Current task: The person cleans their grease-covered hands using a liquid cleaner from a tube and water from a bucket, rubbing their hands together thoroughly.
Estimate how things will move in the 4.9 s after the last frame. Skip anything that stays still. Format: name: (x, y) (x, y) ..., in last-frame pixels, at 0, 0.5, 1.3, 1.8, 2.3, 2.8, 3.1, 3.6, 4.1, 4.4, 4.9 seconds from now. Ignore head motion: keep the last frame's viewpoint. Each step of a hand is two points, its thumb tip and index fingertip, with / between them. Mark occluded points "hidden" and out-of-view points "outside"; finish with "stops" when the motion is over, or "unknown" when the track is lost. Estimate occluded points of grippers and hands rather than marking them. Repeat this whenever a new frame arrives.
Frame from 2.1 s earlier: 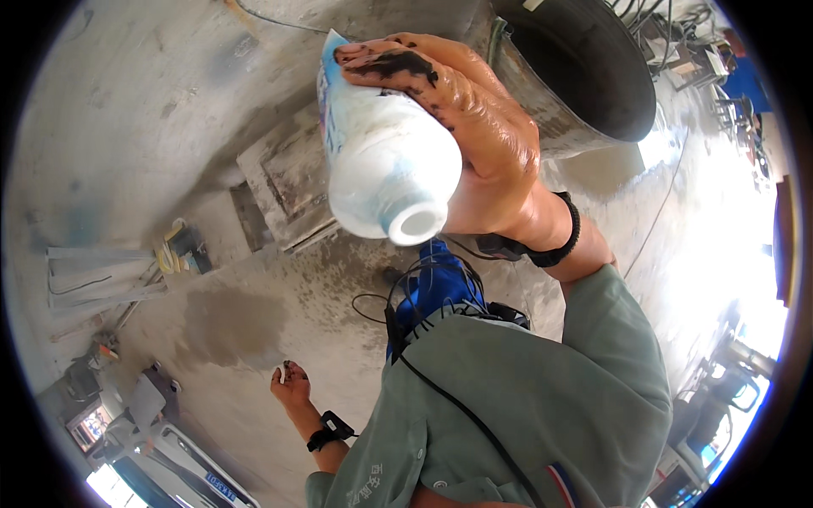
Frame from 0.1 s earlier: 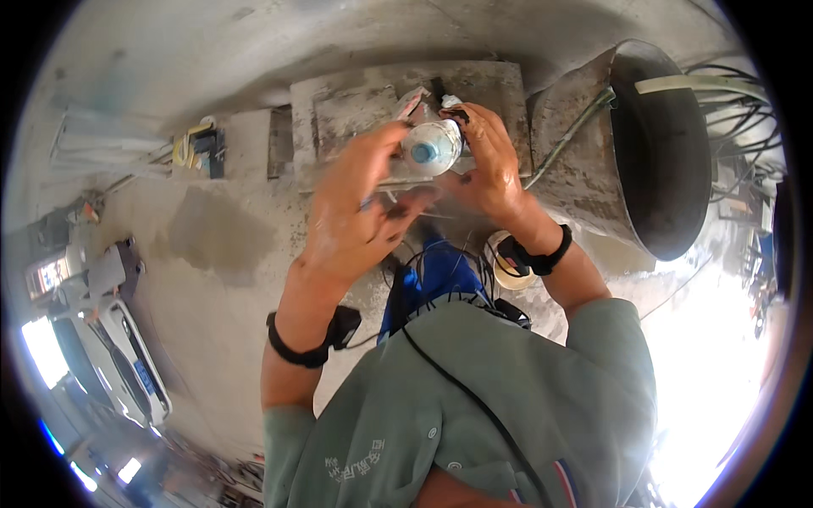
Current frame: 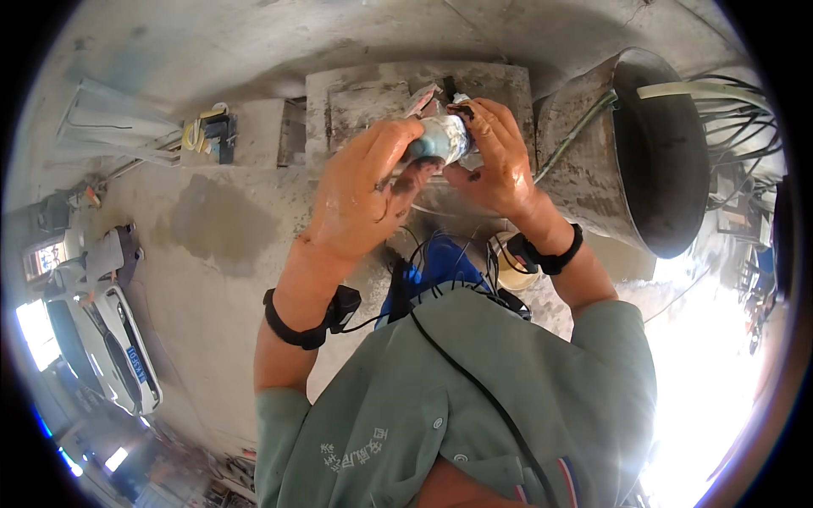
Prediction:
large white and blue cleaner tube: (443, 137) (413, 179) (417, 184) (420, 186) (423, 191) (414, 205) (413, 205) (393, 215) (387, 224) (403, 211) (408, 214)
left hand: (427, 163)/(420, 134) (347, 200)/(340, 218) (285, 229)/(310, 233) (288, 238)/(291, 255) (309, 282)/(317, 264) (307, 265)/(311, 265) (299, 270)/(317, 260) (315, 297)/(289, 285) (298, 268)/(305, 252) (276, 264)/(289, 266) (270, 281)/(283, 291)
right hand: (457, 160)/(459, 110) (433, 197)/(415, 154) (434, 211)/(412, 168) (435, 219)/(415, 173) (429, 231)/(404, 184) (422, 239)/(382, 208) (412, 240)/(377, 210) (395, 261)/(356, 232) (380, 257)/(331, 251) (404, 248)/(348, 237) (384, 252)/(364, 232)

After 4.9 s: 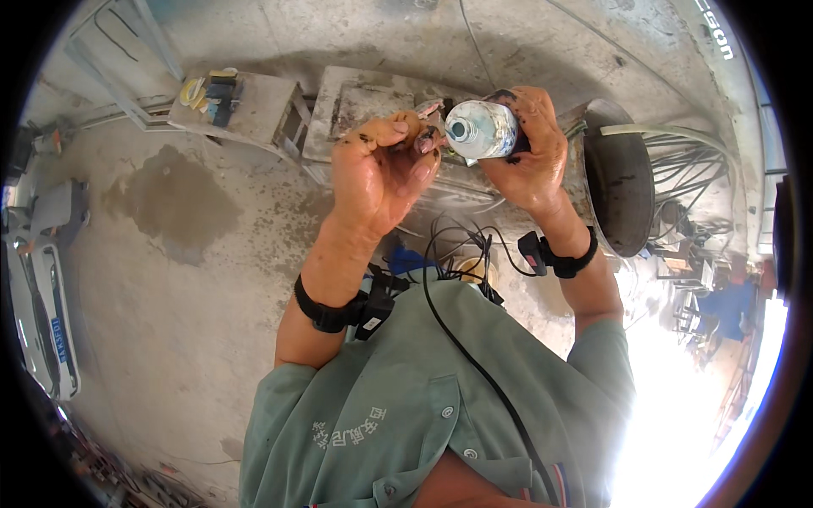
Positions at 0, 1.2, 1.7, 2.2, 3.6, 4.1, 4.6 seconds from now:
large white and blue cleaner tube: (485, 130) (482, 140) (487, 126) (500, 146) (499, 167) stops
left hand: (397, 122)/(396, 141) (389, 103)/(378, 149) (385, 126)/(379, 154) (401, 102)/(390, 132) (443, 105)/(424, 75) (351, 73)/(364, 99) (358, 87)/(388, 44)
right hand: (482, 137)/(497, 101) (479, 175)/(467, 125) (485, 145)/(487, 113) (499, 160)/(510, 149) (399, 62)/(366, 47) (365, 116)/(370, 90) (376, 78)/(365, 69)

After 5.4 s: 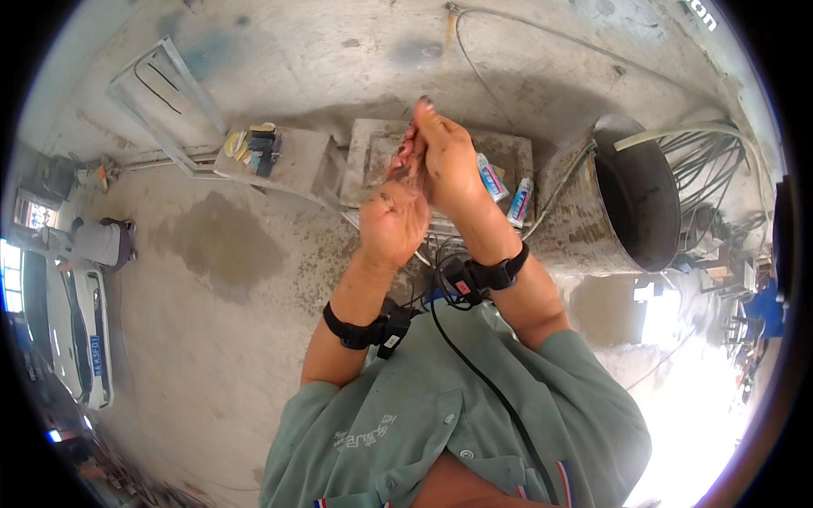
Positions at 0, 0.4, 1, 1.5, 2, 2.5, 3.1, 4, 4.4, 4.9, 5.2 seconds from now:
left hand: (404, 190)/(420, 154) (408, 183)/(426, 133) (364, 124)/(389, 91) (381, 127)/(374, 117) (245, 202)/(271, 227) (245, 319)/(221, 290) (197, 461)/(174, 432) (194, 492)/(173, 476) (200, 492)/(179, 478) stops
right hand: (411, 123)/(405, 131) (423, 112)/(412, 126) (387, 129)/(387, 124) (359, 140)/(343, 123) (297, 217)/(296, 220) (198, 298)/(201, 304) (204, 445)/(201, 445) (178, 465)/(187, 471) (189, 461)/(189, 467) (188, 462)/(189, 468) (184, 466)/(191, 466)

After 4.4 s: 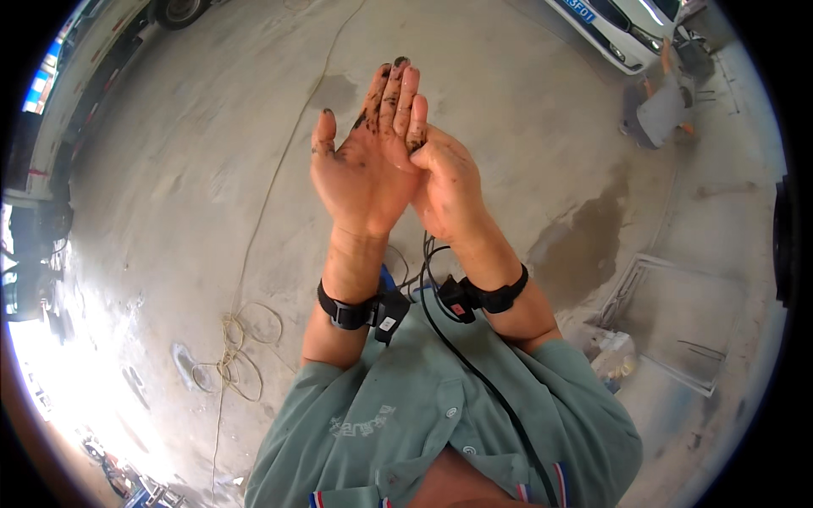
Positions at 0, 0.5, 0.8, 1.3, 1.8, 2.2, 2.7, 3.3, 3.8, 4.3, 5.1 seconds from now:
left hand: (324, 109)/(389, 65) (319, 110)/(388, 64) (324, 110)/(383, 57) (466, 97)/(461, 76) (445, 48)/(458, 84) (505, 124)/(471, 64) (453, 132)/(484, 99) (470, 162)/(493, 112) (475, 161)/(501, 97) (477, 150)/(510, 93) (488, 178)/(502, 104)
right hand: (418, 151)/(404, 140) (418, 152)/(404, 143) (414, 128)/(400, 140) (437, 65)/(424, 88) (427, 86)/(426, 93) (457, 58)/(441, 68) (485, 74)/(464, 74) (503, 84)/(481, 80) (523, 72)/(480, 60) (536, 73)/(483, 57) (532, 80)/(477, 76)

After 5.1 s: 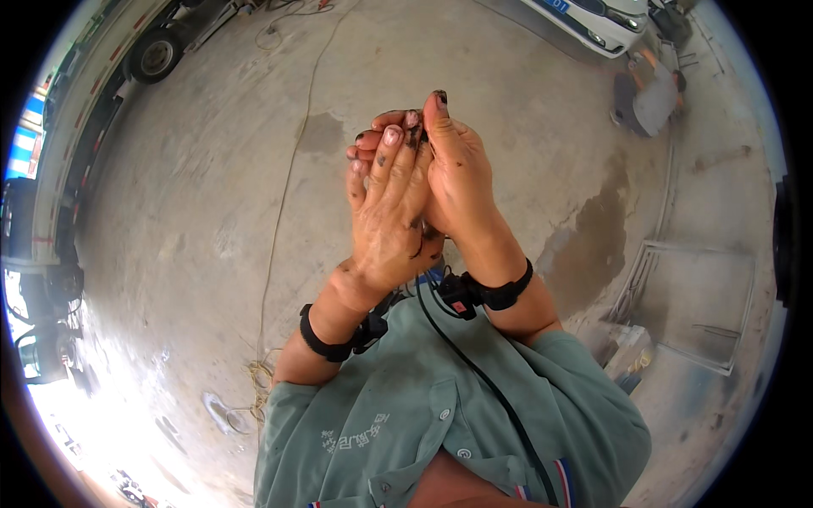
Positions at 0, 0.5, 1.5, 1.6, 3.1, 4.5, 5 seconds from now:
left hand: (431, 218)/(423, 137) (406, 162)/(410, 122) (477, 64)/(490, 69) (481, 67)/(490, 69) outside outside outside
right hand: (441, 104)/(379, 119) (377, 160)/(380, 163) (472, 56)/(475, 55) (474, 54)/(479, 52) outside outside outside

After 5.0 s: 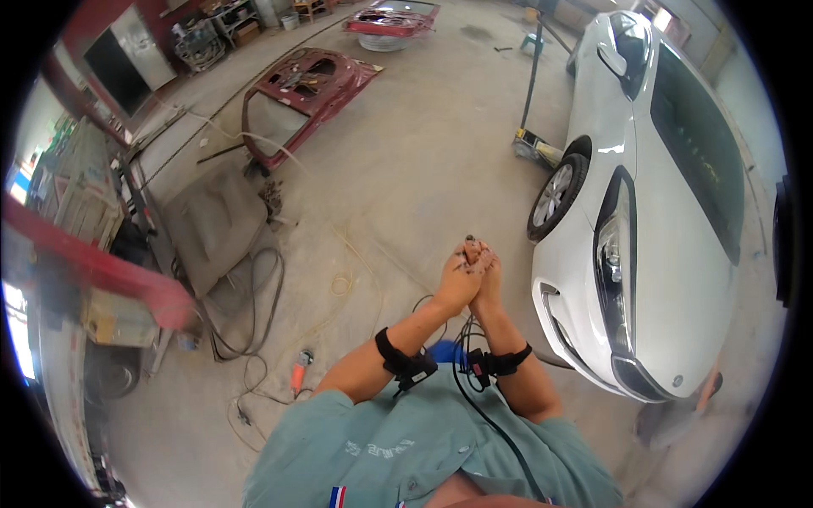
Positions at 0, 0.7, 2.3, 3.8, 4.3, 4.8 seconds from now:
left hand: (487, 252)/(483, 256) (469, 60)/(468, 63) outside outside outside outside
right hand: (478, 242)/(473, 253) (457, 69)/(453, 69) outside outside outside outside

